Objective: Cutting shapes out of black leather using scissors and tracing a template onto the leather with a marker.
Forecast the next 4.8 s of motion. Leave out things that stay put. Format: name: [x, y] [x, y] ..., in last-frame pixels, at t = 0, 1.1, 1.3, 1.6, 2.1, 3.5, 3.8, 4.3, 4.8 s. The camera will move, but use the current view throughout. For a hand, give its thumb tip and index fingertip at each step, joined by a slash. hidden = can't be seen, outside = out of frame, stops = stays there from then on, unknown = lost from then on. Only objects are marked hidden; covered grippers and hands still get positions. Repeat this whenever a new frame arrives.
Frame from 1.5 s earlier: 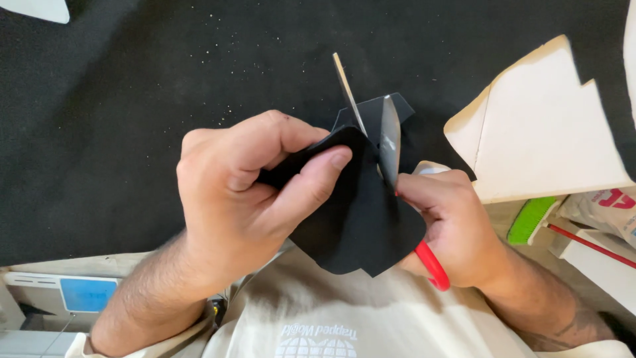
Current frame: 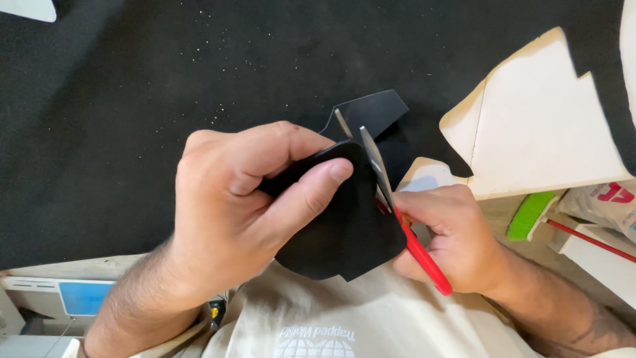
red-handled scissors: [390, 202] [392, 195] [393, 196] [393, 197] [394, 199] [391, 200] [416, 190] [425, 172] [396, 199]
black leather piece: [343, 219] [341, 230] [341, 229] [339, 229] [348, 238] [342, 238] [327, 239] [318, 255] [324, 262]
left hand: [339, 169]/[335, 168] [345, 168]/[337, 176] [343, 170]/[336, 177] [343, 168]/[336, 177] [351, 183]/[343, 190] [348, 190]/[343, 197] [330, 188]/[326, 200] [352, 202]/[344, 216] [354, 207]/[352, 219]
right hand: [386, 253]/[378, 225] [377, 240]/[389, 218] [379, 237]/[379, 209] [372, 244]/[378, 210] [386, 227]/[399, 224] [377, 237]/[385, 227] [393, 223]/[395, 201] [397, 234]/[381, 172] [386, 235]/[391, 218]

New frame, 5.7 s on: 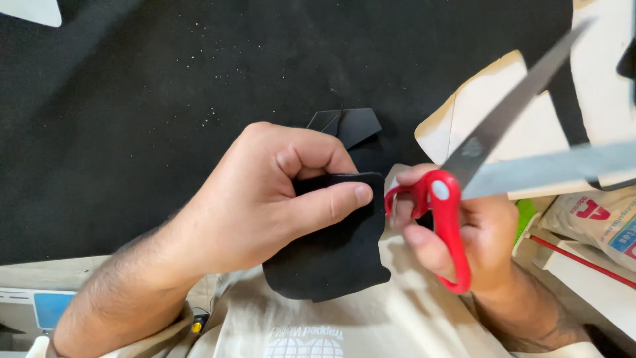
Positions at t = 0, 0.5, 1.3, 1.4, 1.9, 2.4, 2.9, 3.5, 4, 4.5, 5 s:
red-handled scissors: [449, 185] [510, 138] [468, 156] [476, 164] [415, 199] [393, 241] [388, 221] [383, 220] [386, 220] [394, 227] [394, 235]
black leather piece: [330, 247] [372, 205] [365, 157] [372, 163] [299, 177] [294, 162] [304, 175] [297, 175] [300, 174] [304, 163] [307, 154]
left hand: [360, 197]/[352, 209] [344, 226]/[354, 196] [363, 251]/[339, 238] [377, 272]/[360, 227] [348, 197]/[353, 209] [344, 183]/[340, 161] [361, 191]/[344, 130] [359, 191]/[343, 129] [360, 192]/[349, 129] [359, 199]/[346, 104] [364, 212]/[360, 108]
right hand: [408, 231]/[405, 179] [439, 195]/[450, 129] [411, 209]/[411, 158] [416, 210]/[414, 167] [364, 249]/[368, 192] [394, 300]/[373, 272] [379, 278]/[397, 270] [374, 275]/[388, 263] [376, 262]/[379, 252] [390, 266]/[386, 249] [398, 272]/[399, 254]

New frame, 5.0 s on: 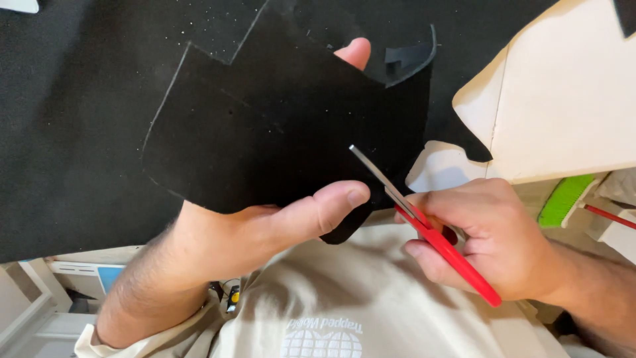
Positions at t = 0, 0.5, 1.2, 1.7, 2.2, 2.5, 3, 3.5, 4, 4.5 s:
red-handled scissors: [409, 211] [408, 207] [398, 203] [403, 200] [401, 205] [411, 198] [407, 198] [408, 204] [412, 201] [409, 196]
black leather piece: [283, 124] [302, 106] [326, 83] [332, 84] [339, 83] [350, 87] [345, 91] [351, 94] [363, 101] [365, 103]
left hand: [360, 191]/[348, 57] [350, 193]/[327, 183] [356, 147]/[312, 194] [363, 154]/[294, 212] [364, 158]/[284, 222] [375, 164]/[304, 219] [375, 167]/[297, 223] [359, 160]/[318, 213] [368, 162]/[311, 214] [341, 176]/[349, 175]
right hand: [414, 253]/[415, 232] [411, 253]/[401, 226] [389, 264]/[382, 231] [388, 250]/[380, 215] [386, 247]/[382, 220] [387, 258]/[400, 241] [389, 242]/[405, 240] [390, 252]/[396, 242] [390, 242]/[405, 238] [391, 240]/[401, 233]

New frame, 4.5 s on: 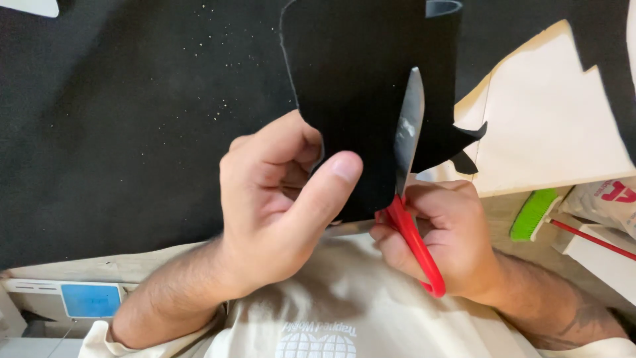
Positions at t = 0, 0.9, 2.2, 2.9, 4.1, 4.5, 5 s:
black leather piece: [366, 99] [389, 108] [390, 115] [375, 126] [369, 120] [378, 130] [377, 136]
left hand: [343, 163]/[349, 163] [364, 157]/[347, 191] [360, 155]/[322, 199] [355, 170]/[333, 212] [351, 148]/[337, 170] [353, 139]/[343, 164] [354, 150]/[338, 178]
right hand: [382, 234]/[392, 227] [394, 236]/[402, 228] [402, 253]/[402, 240] [382, 254]/[404, 248] [377, 241]/[398, 239] [381, 256]/[409, 244] [382, 242]/[404, 240]

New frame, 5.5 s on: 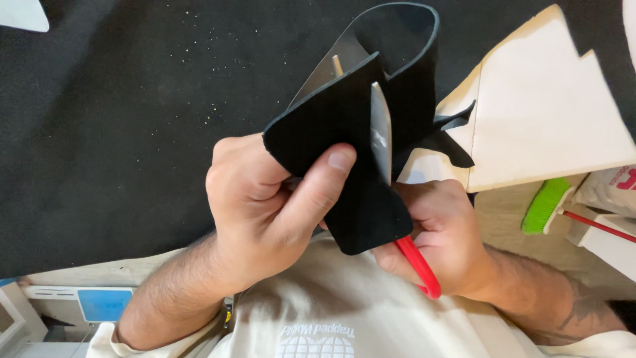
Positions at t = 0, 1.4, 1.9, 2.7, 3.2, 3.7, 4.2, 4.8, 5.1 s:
red-handled scissors: [387, 179] [393, 182] [391, 182] [380, 182] [386, 179] [387, 184] [381, 186] [391, 195] [390, 196]
black leather piece: [360, 139] [364, 160] [356, 160] [349, 159] [357, 164] [359, 171] [351, 178] [360, 196] [359, 197]
left hand: [337, 155]/[325, 183] [344, 161]/[335, 188] [327, 170]/[329, 204] [319, 170]/[306, 207] [332, 163]/[326, 183] [338, 166]/[338, 163] [327, 172]/[337, 175] [347, 169]/[354, 162] [345, 166]/[352, 161]
right hand: [372, 241]/[390, 241] [386, 249]/[411, 245] [377, 258]/[388, 249] [367, 253]/[388, 240] [362, 249]/[376, 234] [350, 241]/[385, 236] [377, 243]/[385, 226] [374, 242]/[390, 228] [371, 247]/[385, 226]

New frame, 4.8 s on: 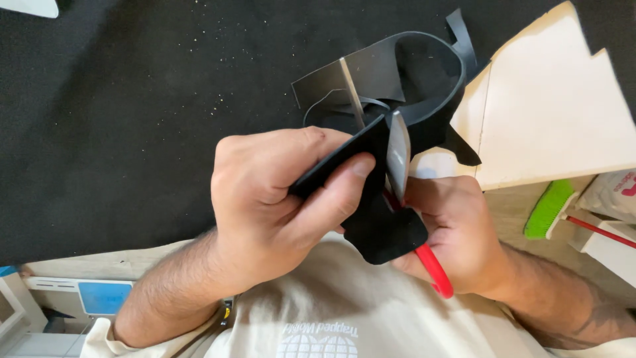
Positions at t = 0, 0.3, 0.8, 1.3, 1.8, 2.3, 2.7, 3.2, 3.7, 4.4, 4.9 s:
black leather piece: [370, 194] [369, 194] [367, 198] [368, 201] [365, 205] [369, 208] [368, 212] [358, 220] [317, 191] [314, 174] [321, 175]
left hand: [357, 166]/[364, 160] [356, 164]/[362, 159] [357, 166]/[359, 168] [364, 169]/[367, 170] [355, 172]/[361, 179] [360, 175]/[362, 180] [363, 178]/[361, 189] [359, 185]/[358, 193] [353, 197]/[337, 221] [357, 172]/[356, 188] [359, 179]/[354, 198]
right hand: [380, 241]/[397, 227] [377, 245]/[391, 225] [381, 246]/[394, 226] [378, 236]/[386, 221] [375, 245]/[383, 226] [378, 240]/[386, 218] [379, 243]/[394, 229] [371, 247]/[393, 214] [379, 226]/[395, 222] [379, 244]/[385, 226] [381, 234]/[387, 213]

